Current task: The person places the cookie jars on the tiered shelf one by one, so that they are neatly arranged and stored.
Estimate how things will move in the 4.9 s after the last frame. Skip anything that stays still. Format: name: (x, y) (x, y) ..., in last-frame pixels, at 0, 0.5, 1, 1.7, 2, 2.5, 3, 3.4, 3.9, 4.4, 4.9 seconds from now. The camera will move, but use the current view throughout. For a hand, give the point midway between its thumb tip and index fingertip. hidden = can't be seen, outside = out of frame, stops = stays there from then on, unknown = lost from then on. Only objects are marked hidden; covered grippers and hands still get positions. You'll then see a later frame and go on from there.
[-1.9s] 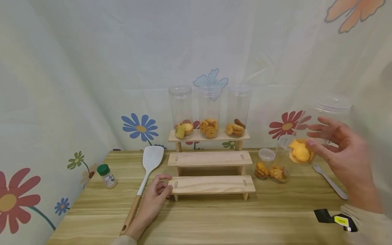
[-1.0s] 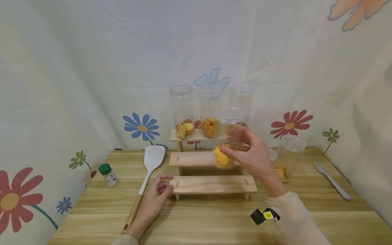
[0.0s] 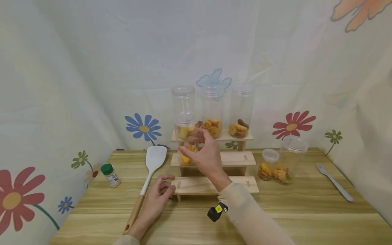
right hand: (183, 139) (182, 139) (183, 139) (206, 138) (229, 135) (274, 128) (296, 133) (293, 141) (286, 153) (282, 159) (285, 157)

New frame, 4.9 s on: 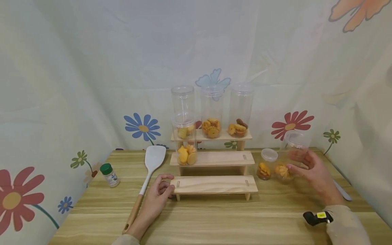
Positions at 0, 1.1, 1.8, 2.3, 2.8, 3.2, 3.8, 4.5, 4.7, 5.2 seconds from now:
clear jar with swirl cookies: (290, 157) (286, 139) (239, 139) (220, 138) (213, 139) stops
right hand: (283, 157) (277, 140) (234, 138) (215, 136) (210, 137) (209, 138) (211, 139) (239, 128) (251, 130) (270, 139)

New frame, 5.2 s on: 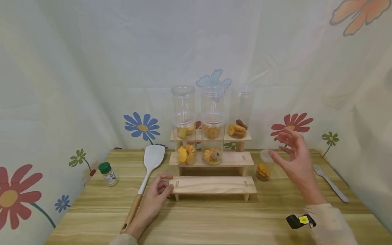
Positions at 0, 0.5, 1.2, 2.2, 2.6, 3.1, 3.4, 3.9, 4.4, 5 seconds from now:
small cookie jar with frosted lid: (265, 166) (265, 166) (265, 166) (265, 166) (265, 166) (269, 157) (273, 152) (263, 145) (247, 144) (242, 145)
right hand: (270, 140) (266, 151) (261, 159) (260, 162) (260, 161) (263, 155) (265, 150) (256, 144) (241, 142) (236, 144)

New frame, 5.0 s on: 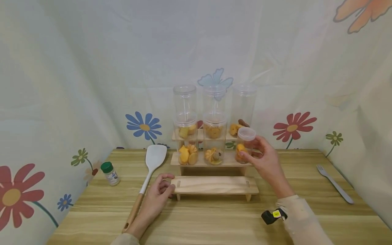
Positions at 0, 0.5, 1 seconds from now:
right hand: (238, 144) (237, 148) (250, 148)

